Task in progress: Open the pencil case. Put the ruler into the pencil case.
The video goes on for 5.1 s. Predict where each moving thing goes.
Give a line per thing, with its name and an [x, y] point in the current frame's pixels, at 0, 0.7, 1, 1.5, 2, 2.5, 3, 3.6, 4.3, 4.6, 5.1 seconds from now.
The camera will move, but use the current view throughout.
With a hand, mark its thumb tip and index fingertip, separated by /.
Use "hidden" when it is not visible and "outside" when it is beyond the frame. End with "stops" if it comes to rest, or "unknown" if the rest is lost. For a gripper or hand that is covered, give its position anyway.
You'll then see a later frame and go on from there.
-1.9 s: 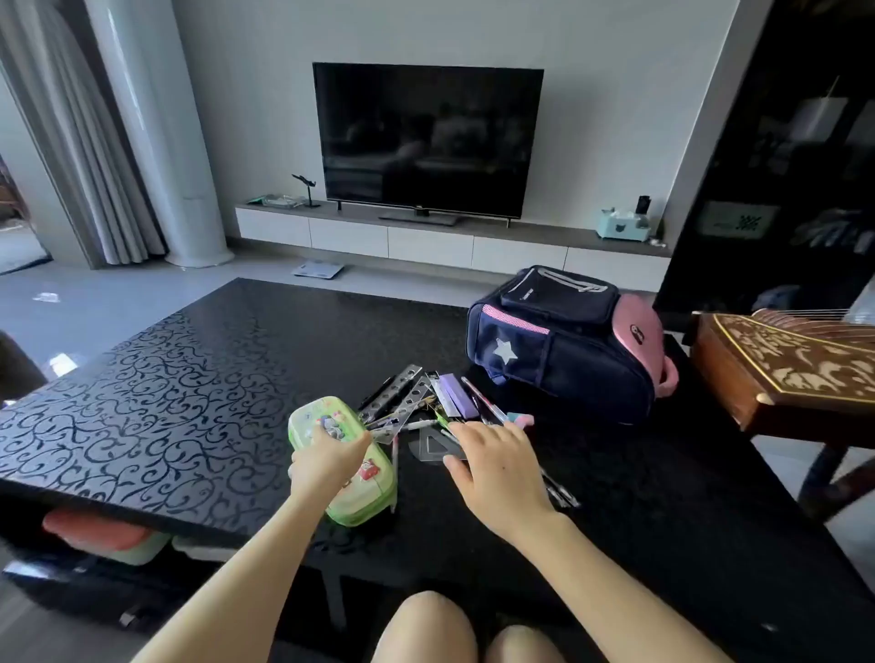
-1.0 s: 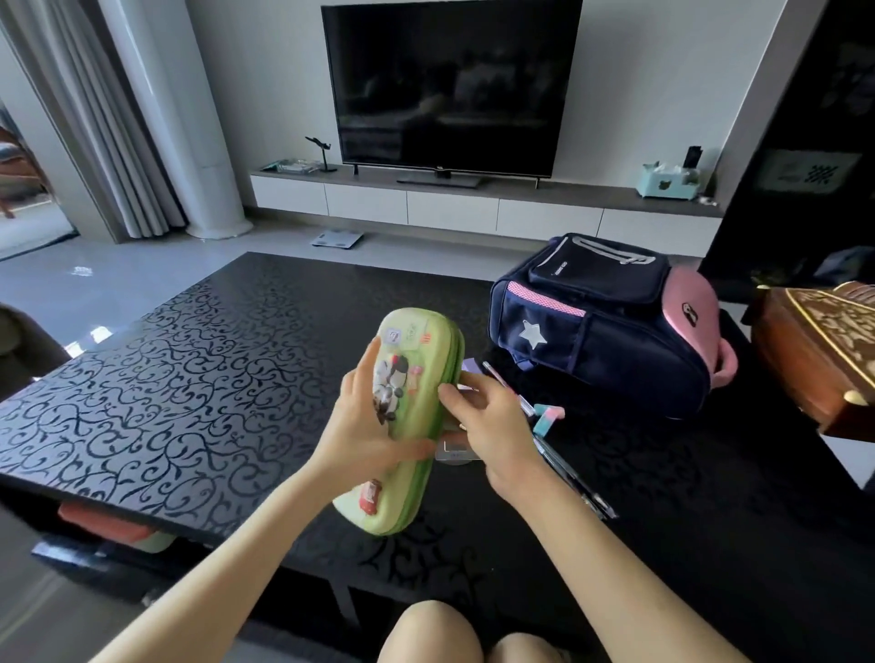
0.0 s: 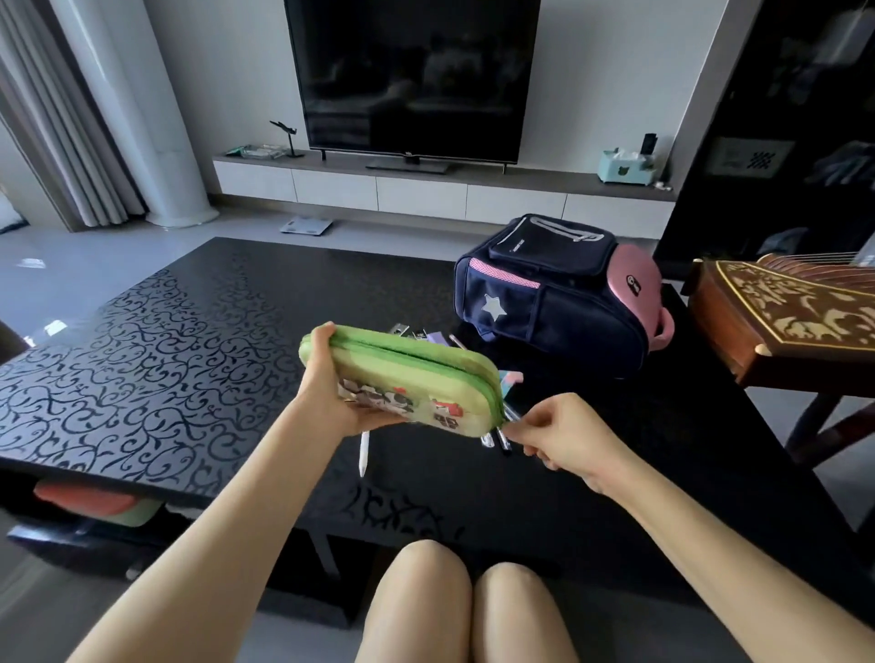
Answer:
green pencil case: [403, 379] [458, 363] [494, 451] [495, 493] [483, 462] [485, 469] [501, 474] [496, 470] [497, 458] stops
clear protractor and set square: [420, 410] [420, 410] [420, 410] [420, 410] [419, 408] [417, 406] [415, 404] [411, 401] [487, 421] [523, 460] [538, 481]
left hand: [350, 314]/[380, 361] [525, 348]/[465, 272] [568, 494]/[552, 396] [459, 531]/[485, 437] [471, 391]/[456, 403] [399, 394]/[407, 380] [419, 422]/[424, 388] [416, 418]/[406, 392] [462, 414]/[464, 410] [503, 454]/[503, 432] [474, 499]/[473, 462]
right hand: [502, 428]/[523, 452] [559, 346]/[552, 327] [588, 425]/[580, 405] [556, 528]/[563, 457] [547, 412]/[549, 431] [552, 409]/[562, 413] [568, 426]/[588, 434] [566, 423]/[584, 433] [498, 427]/[498, 394] [541, 457]/[533, 449] [564, 479]/[554, 470]

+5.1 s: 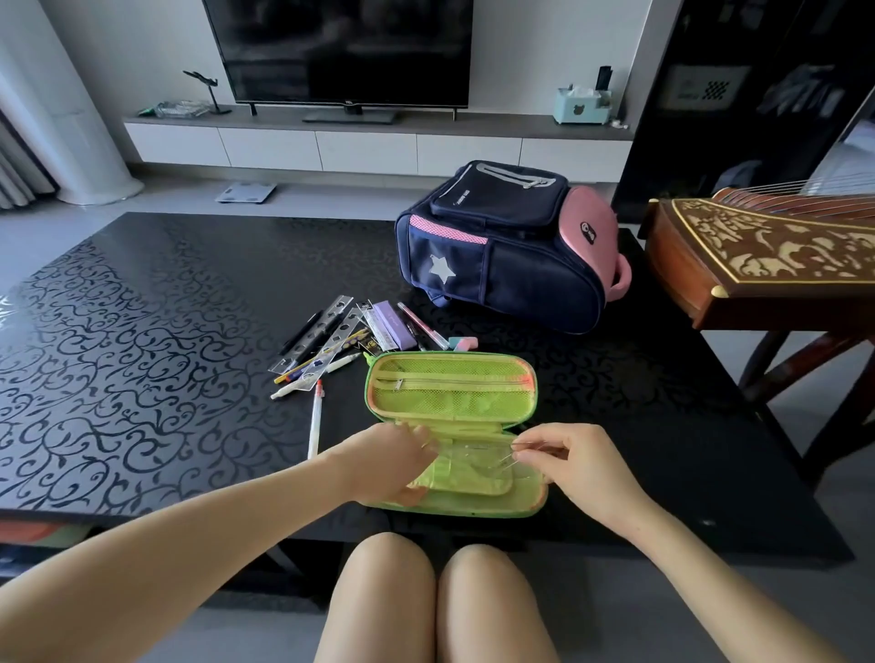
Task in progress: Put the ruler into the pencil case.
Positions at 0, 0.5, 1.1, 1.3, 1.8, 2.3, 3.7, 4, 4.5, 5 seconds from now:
clear protractor and set square: [489, 457] [443, 463] [443, 476] [437, 472] hidden hidden hidden hidden hidden hidden
clear stencil ruler: [314, 331] [314, 331] [314, 331] [314, 331] [321, 323] [322, 328] [421, 449] [427, 464] [439, 429] [476, 399]
clear wavy stencil ruler: [330, 347] [330, 347] [330, 347] [330, 347] [330, 347] [335, 320] [456, 413] [522, 460] [505, 433] [479, 401]
left hand: [427, 480]/[426, 439] [420, 399]/[413, 405] [412, 405]/[411, 411] [414, 406]/[415, 410] [309, 353]/[300, 360] [293, 354]/[290, 352] [392, 453]/[407, 448] [387, 465]/[409, 458] [414, 412]/[426, 429] [423, 473]/[413, 455]
right hand: [516, 453]/[506, 444] [471, 492]/[450, 473] [517, 482]/[454, 472] [519, 481]/[450, 470] [429, 360]/[396, 368] [335, 352]/[319, 350] [486, 436]/[466, 412] [476, 465]/[466, 457] [493, 459]/[471, 422] [504, 417]/[487, 392]

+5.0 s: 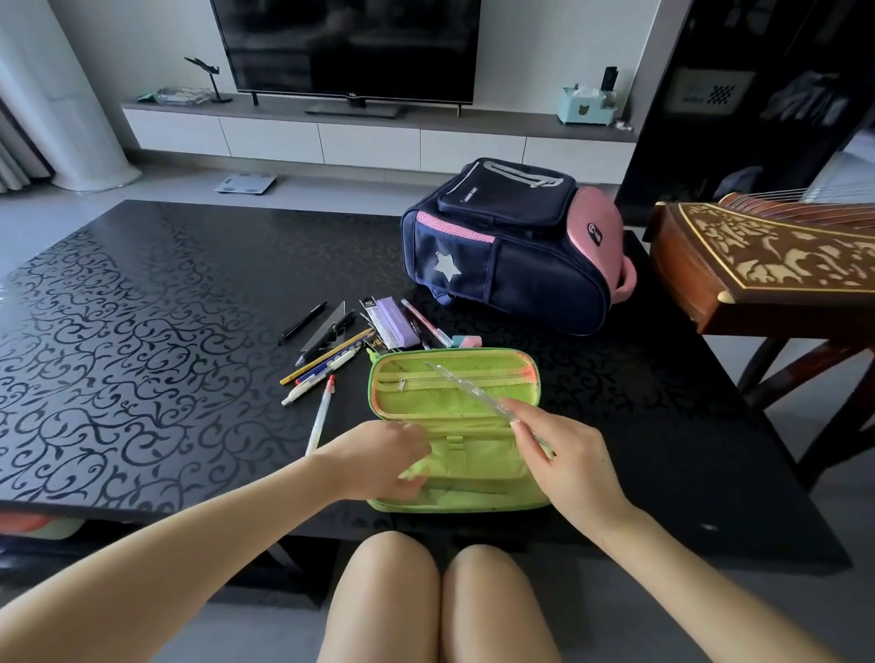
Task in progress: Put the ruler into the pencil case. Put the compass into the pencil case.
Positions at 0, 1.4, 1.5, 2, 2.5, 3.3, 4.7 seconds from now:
clear stencil ruler: [485, 399] [448, 481] [448, 481] hidden hidden hidden hidden
clear wavy stencil ruler: [489, 402] [452, 481] [452, 481] hidden hidden hidden hidden
clear set square: [328, 327] [328, 327] [328, 327] [328, 327] [340, 325] [350, 270] hidden
left hand: [428, 472]/[417, 454] [407, 398]/[409, 404] [374, 371]/[375, 382] [315, 332]/[319, 338] [335, 338]/[338, 329] [327, 298]/[322, 278] [350, 359]/[360, 363]
right hand: [514, 419]/[496, 393] [439, 416]/[418, 417] [427, 386]/[408, 386] [387, 313]/[377, 316] [351, 322]/[346, 308] [376, 290]/[378, 286] [431, 358]/[432, 370]

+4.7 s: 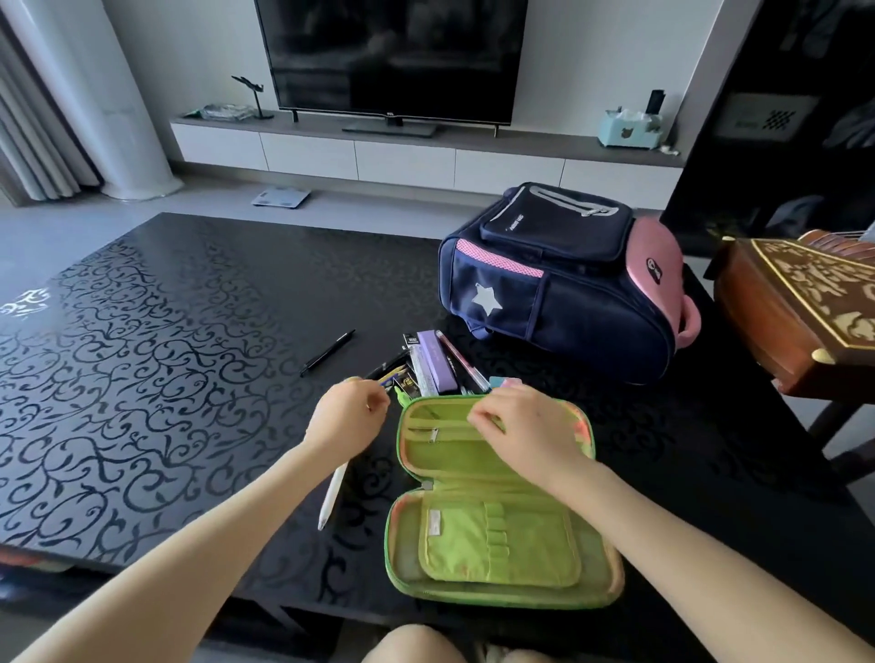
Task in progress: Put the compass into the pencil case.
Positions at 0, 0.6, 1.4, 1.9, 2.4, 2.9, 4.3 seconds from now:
black pen refill packets: [418, 365] [417, 357] [429, 338] [502, 353] [609, 394] [606, 392] [502, 438]
left hand: [376, 402]/[387, 405] [404, 369]/[390, 386] [414, 336]/[403, 335] [454, 411]/[437, 419] [439, 422]/[450, 419] [553, 431]/[555, 445] [465, 439]/[467, 439]
right hand: [470, 410]/[469, 424] [434, 379]/[438, 370] [438, 358]/[447, 374] [528, 383]/[523, 375] [620, 434]/[623, 415] [601, 428]/[609, 412] [537, 435]/[514, 431]

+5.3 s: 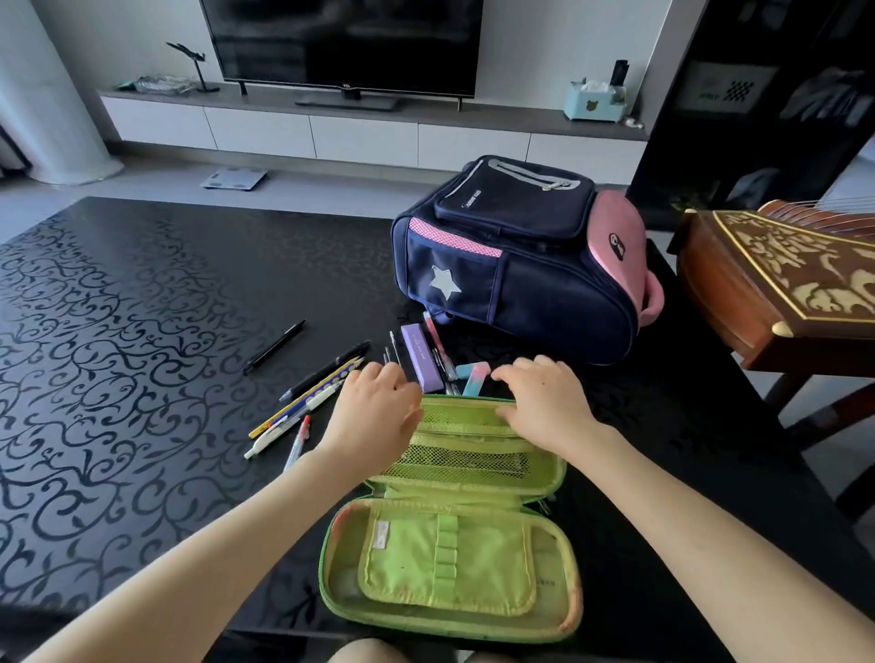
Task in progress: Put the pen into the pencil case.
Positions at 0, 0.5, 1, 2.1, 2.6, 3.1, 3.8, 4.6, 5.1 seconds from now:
green pencil case: [454, 509] [453, 544] [455, 556] [455, 506] stops
thin loose pen refills: [392, 351] [392, 351] [392, 351] [387, 376] [377, 357] [379, 371] [433, 351] [444, 453] hidden
bunch of clear gel pens: hidden [479, 440] [462, 425] [529, 400] stops
left hand: [423, 407]/[413, 402] [415, 515]/[444, 479] [405, 554]/[446, 514] [372, 395]/[353, 403] [345, 396]/[341, 394] [330, 379]/[332, 386] [417, 448]/[421, 430] [369, 461]/[383, 465] [349, 402]/[338, 408]
right hand: [494, 399]/[485, 373] [542, 437]/[551, 435] [446, 449]/[491, 411] [394, 379]/[412, 375] [400, 385]/[403, 369] [399, 385]/[403, 377] [433, 358]/[444, 369] [472, 434]/[461, 443] [432, 400]/[432, 419]

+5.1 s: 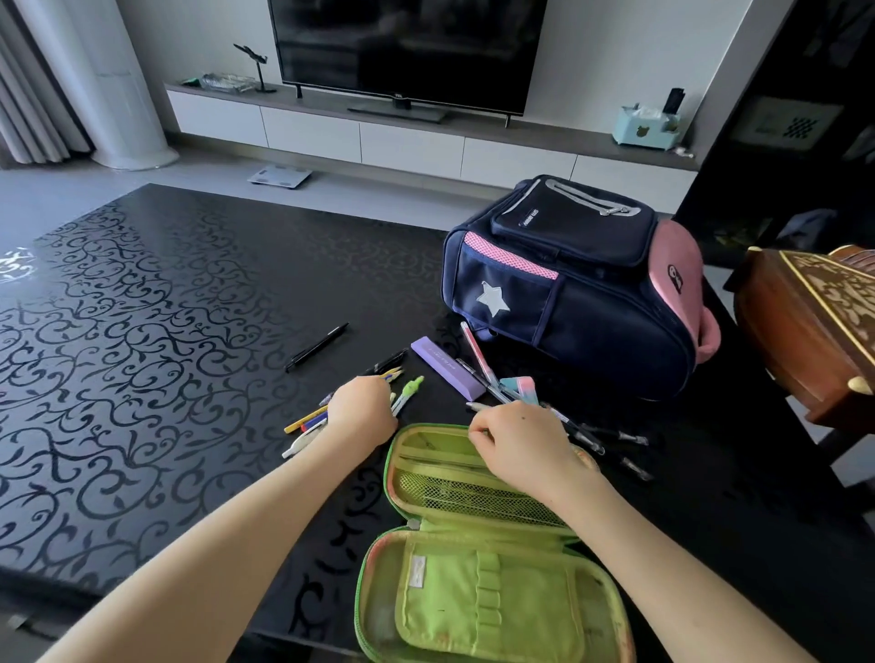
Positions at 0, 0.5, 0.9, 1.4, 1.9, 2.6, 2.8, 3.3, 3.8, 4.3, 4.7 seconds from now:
green and silver compass: [405, 396] [470, 417] [528, 451] [488, 466] [487, 467] [487, 467] hidden hidden hidden hidden hidden
slim purple box: [447, 368] [447, 368] [447, 368] [447, 368] [451, 369] [468, 371] [499, 480] [480, 453] [511, 463] [546, 481] [546, 481]
left hand: [389, 412]/[379, 416] [455, 431]/[449, 422] [463, 456]/[463, 439] [449, 435]/[454, 440] [446, 436]/[442, 446] [429, 430]/[427, 435] [425, 426]/[426, 430] [442, 442]/[442, 434] [484, 483]/[463, 452] [471, 461]/[459, 455] [517, 473]/[510, 471]
right hand: [478, 420]/[476, 440] [499, 405]/[489, 411] [564, 449]/[553, 447] [507, 461]/[501, 451] [466, 382]/[481, 377] [494, 397]/[498, 393] [535, 495]/[531, 481] [488, 482]/[512, 483] [519, 486]/[525, 473] [598, 433]/[596, 428] [585, 464]/[587, 468]

